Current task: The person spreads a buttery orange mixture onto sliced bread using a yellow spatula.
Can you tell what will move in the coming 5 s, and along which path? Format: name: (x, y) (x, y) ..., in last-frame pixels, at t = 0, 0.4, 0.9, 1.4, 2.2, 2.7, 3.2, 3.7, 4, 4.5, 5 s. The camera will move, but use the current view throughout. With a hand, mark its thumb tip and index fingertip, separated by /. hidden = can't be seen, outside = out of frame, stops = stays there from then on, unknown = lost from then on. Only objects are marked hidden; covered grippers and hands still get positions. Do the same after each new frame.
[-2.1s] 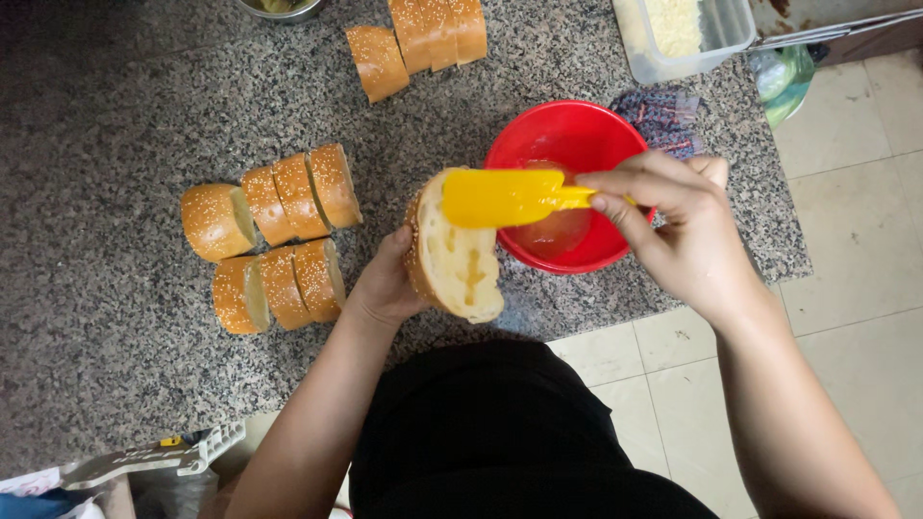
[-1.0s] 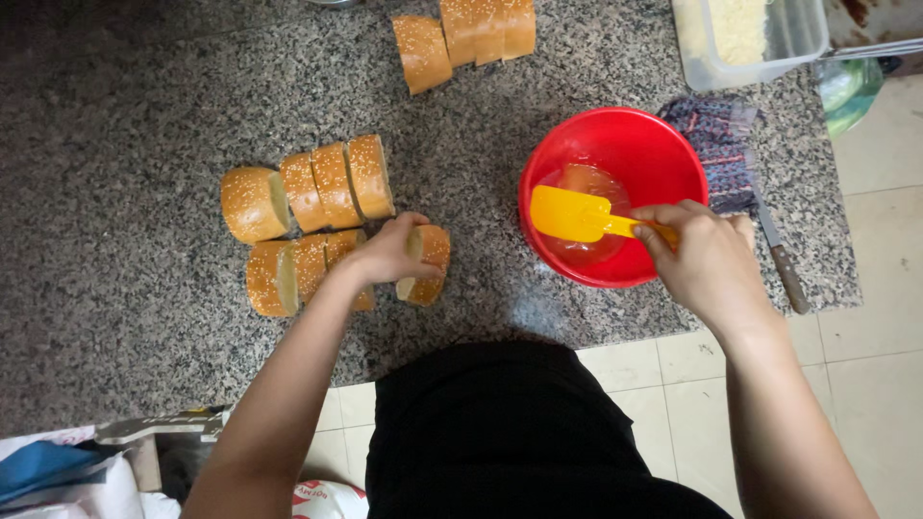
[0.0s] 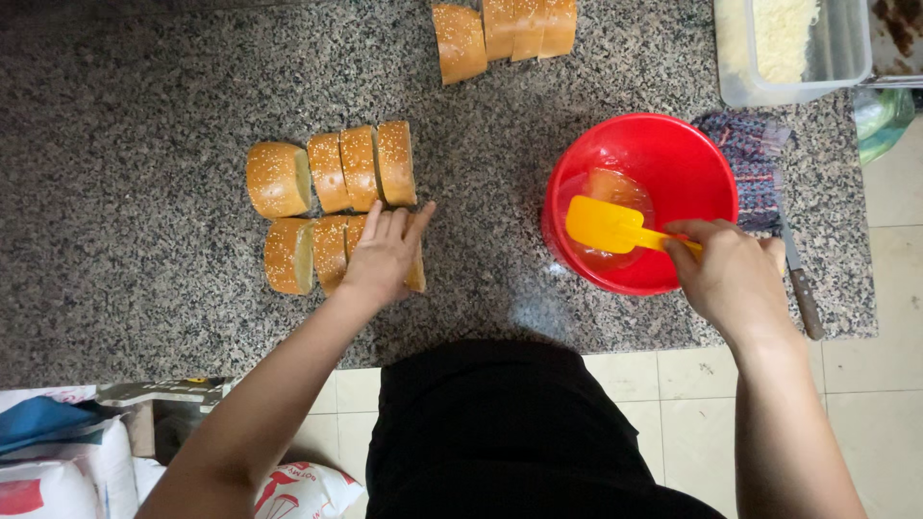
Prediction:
yellow spatula: (632, 234) (632, 237) (632, 221) (626, 227) (637, 210) (637, 224) (625, 226) (615, 222) (622, 224) (611, 218) (615, 203)
sesame bread slice: (410, 262) (412, 238) stops
thick sesame bread end piece: (459, 43) (459, 43) (469, 25) (463, 43) (495, 177) (475, 192) (479, 205) (485, 205) stops
left hand: (405, 296)/(426, 205) (464, 233)/(456, 138) (502, 55)/outside (483, 56)/(421, 19) (429, 195)/(514, 162) (432, 176)/(487, 165) (430, 185)/(489, 174) (431, 185)/(486, 174) (429, 187)/(481, 176) (432, 190)/(482, 178) (442, 192)/(489, 177)
right hand: (668, 245)/(671, 234) (664, 248)/(673, 235) (658, 239)/(667, 224) (651, 238)/(654, 225) (655, 220)/(668, 222) (665, 224)/(670, 231) (644, 232)/(655, 233) (638, 232)/(646, 234) (647, 233)/(657, 230) (628, 233)/(641, 230) (641, 218)/(645, 203)

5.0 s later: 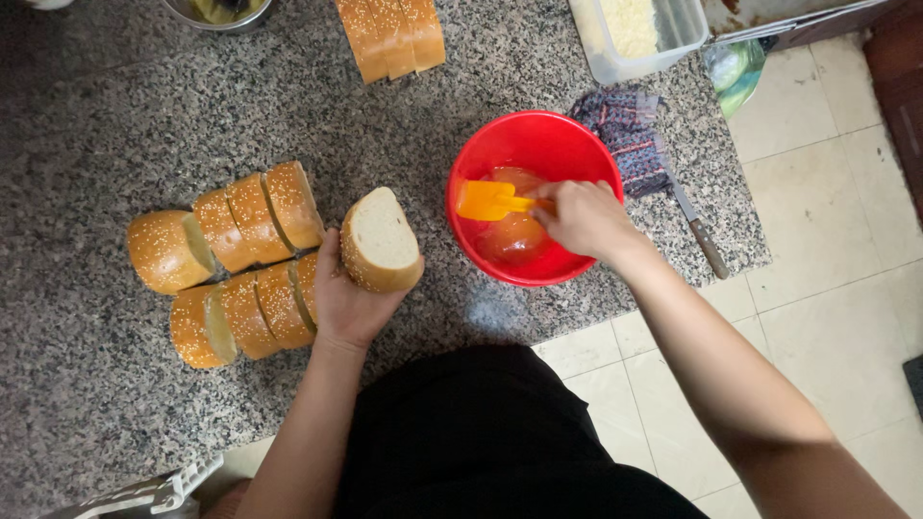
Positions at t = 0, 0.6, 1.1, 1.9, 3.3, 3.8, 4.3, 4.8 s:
yellow spatula: (508, 203) (504, 206) (492, 223) (512, 197) (528, 195) (543, 173) (551, 219) (577, 197)
thick sesame bread end piece: (381, 241) (387, 232) (395, 222) (417, 231) (413, 199) (417, 208) (379, 189) (386, 265)
left hand: (333, 230)/(379, 205) (337, 218)/(390, 195) (346, 203)/(400, 179) (365, 216)/(415, 193) (356, 199)/(409, 166) (361, 204)/(414, 171) (318, 187)/(367, 147) (393, 268)/(388, 216)
right hand: (533, 214)/(534, 198) (546, 231)/(532, 201) (563, 241)/(531, 225) (569, 217)/(553, 193) (576, 221)/(563, 196) (590, 210)/(580, 183) (602, 242)/(590, 222) (609, 231)/(610, 194)

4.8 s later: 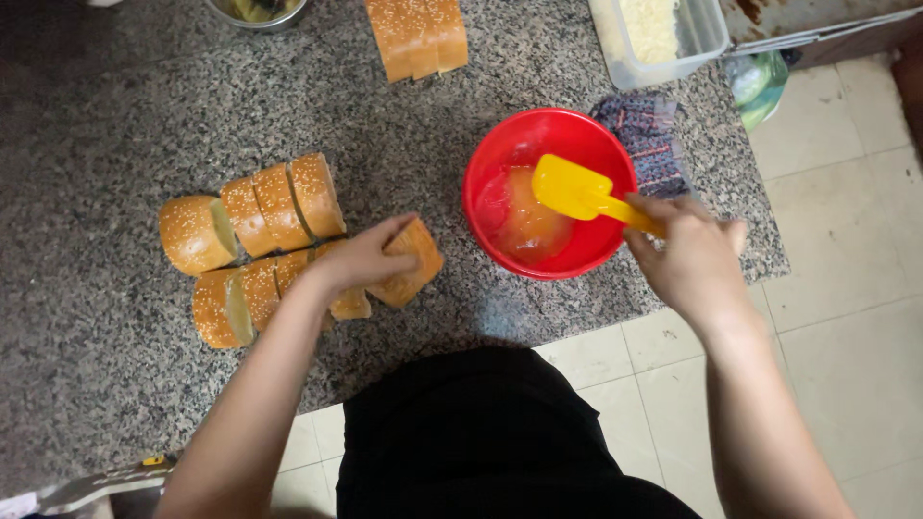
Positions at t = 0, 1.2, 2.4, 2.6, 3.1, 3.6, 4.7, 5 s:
yellow spatula: (597, 200) (549, 201) (540, 191) (553, 176) (520, 213) (549, 262) (542, 205) (534, 201)
thick sesame bread end piece: (407, 262) (426, 254) (403, 225) (412, 216) (441, 214) (423, 212) (447, 234) (447, 235)
left hand: (413, 265)/(411, 216) (432, 273)/(383, 233) (381, 229)/(386, 205) (362, 219)/(404, 192) (384, 210)/(448, 190) (366, 210)/(432, 189) (403, 251)/(449, 196) (398, 251)/(445, 205)
right hand: (628, 234)/(630, 198) (574, 209)/(574, 212) (560, 221)/(568, 193) (573, 223)/(580, 194) (576, 247)/(567, 229) (613, 264)/(602, 249) (599, 228)/(589, 203) (592, 229)/(581, 208)

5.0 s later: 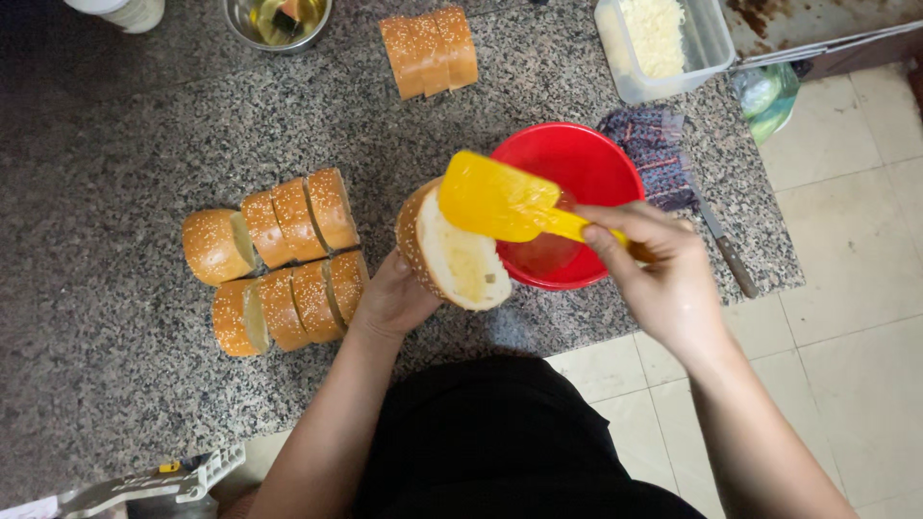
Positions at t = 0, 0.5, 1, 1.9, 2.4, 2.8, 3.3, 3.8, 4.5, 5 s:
yellow spatula: (534, 211) (553, 224) (548, 232) (539, 190) (497, 249) (512, 198) (586, 165) (587, 170) (562, 227) (534, 236)
thick sesame bread end piece: (451, 245) (424, 227) (409, 219) (454, 276) (458, 288) (458, 290) (387, 195) (393, 199) (372, 189) (372, 189)
left hand: (404, 261)/(450, 217) (380, 254)/(427, 203) (365, 251)/(408, 196) (404, 237)/(462, 228) (434, 239)/(490, 243) (437, 247)/(486, 252) (401, 196)/(354, 169) (422, 219)/(385, 154) (425, 138)/(378, 95) (414, 52)/(383, 42)
right hand: (590, 236)/(580, 216) (605, 246)/(593, 225) (597, 248)/(585, 228) (591, 198)/(585, 182) (557, 241)/(545, 226) (568, 203)/(556, 186) (623, 193)/(624, 175) (624, 195)/(621, 178) (599, 233)/(599, 225) (592, 249)/(562, 221)

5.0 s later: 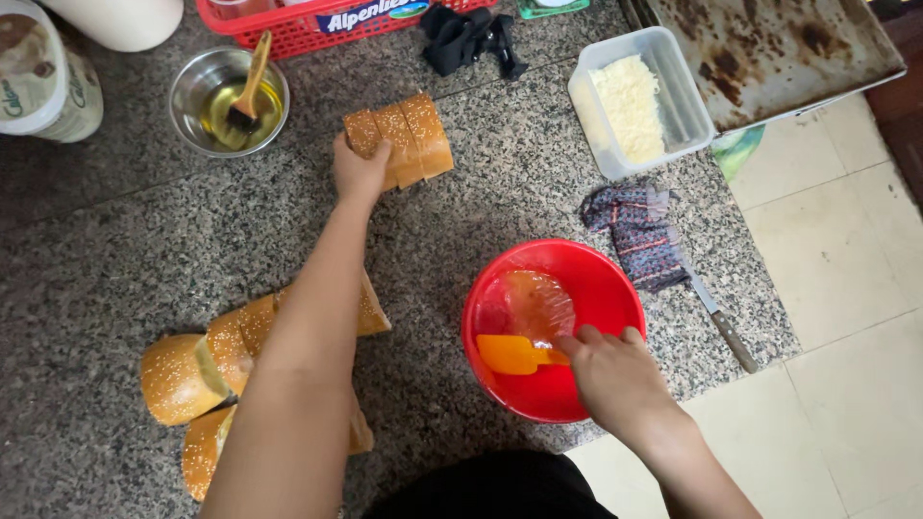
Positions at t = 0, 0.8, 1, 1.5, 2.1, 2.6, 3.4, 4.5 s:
sesame bread slice: (369, 146) (369, 147) (366, 150) (351, 165) (380, 338) (393, 408) (412, 404) (409, 399)
left hand: (386, 143)/(353, 131) (392, 149)/(340, 133) (393, 150)/(357, 131) (340, 171)/(343, 160) (340, 334)/(392, 306) (346, 400)/(400, 362) (364, 396)/(419, 359) (362, 392)/(416, 356)
right hand: (594, 372)/(559, 336) (559, 365)/(553, 333) (555, 366)/(556, 338) (569, 355)/(564, 325) (585, 343)/(584, 348) (569, 341)/(568, 341) (554, 353)/(553, 353) (597, 354)/(573, 336)

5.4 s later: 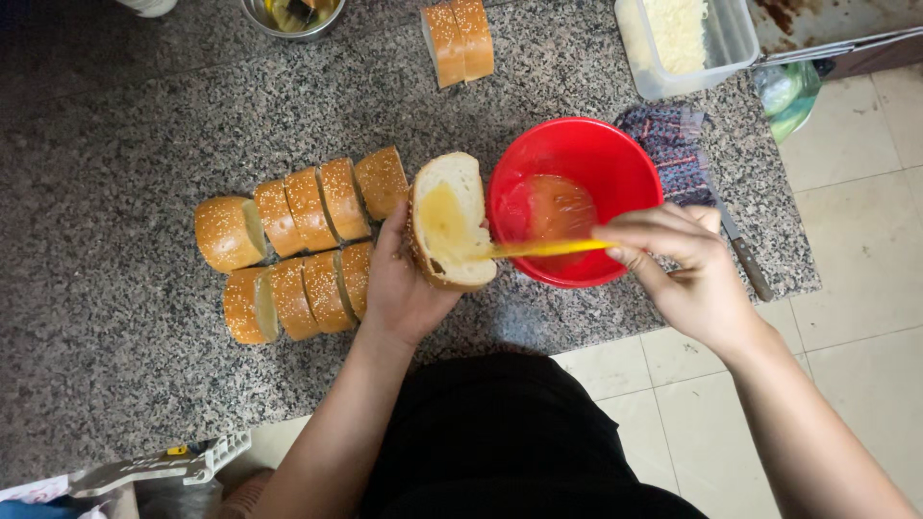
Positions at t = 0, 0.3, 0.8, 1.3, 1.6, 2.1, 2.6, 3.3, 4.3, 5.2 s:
yellow spatula: (542, 248) (529, 237) (528, 216) (540, 178) (532, 184) (498, 229) (549, 195) (521, 173) (604, 211) (572, 196)
sesame bread slice: (451, 222) (466, 228) (466, 224) (444, 217) (434, 216) (425, 218) (434, 222) (446, 232) (433, 271) (463, 266)
left hand: (401, 203)/(454, 182) (418, 208)/(471, 189) (419, 209)/(467, 186) (393, 210)/(443, 183) (381, 214)/(430, 186) (370, 216)/(418, 186) (381, 215)/(431, 187) (401, 213)/(452, 193) (439, 254)/(430, 229) (468, 260)/(472, 210)
right hand: (615, 253)/(600, 236) (577, 250)/(567, 230) (576, 238)/(569, 221) (579, 211)/(572, 191) (572, 213)/(564, 189) (554, 245)/(545, 226) (599, 214)/(591, 192) (608, 204)/(579, 179) (658, 219)/(645, 207) (600, 206)/(600, 207)

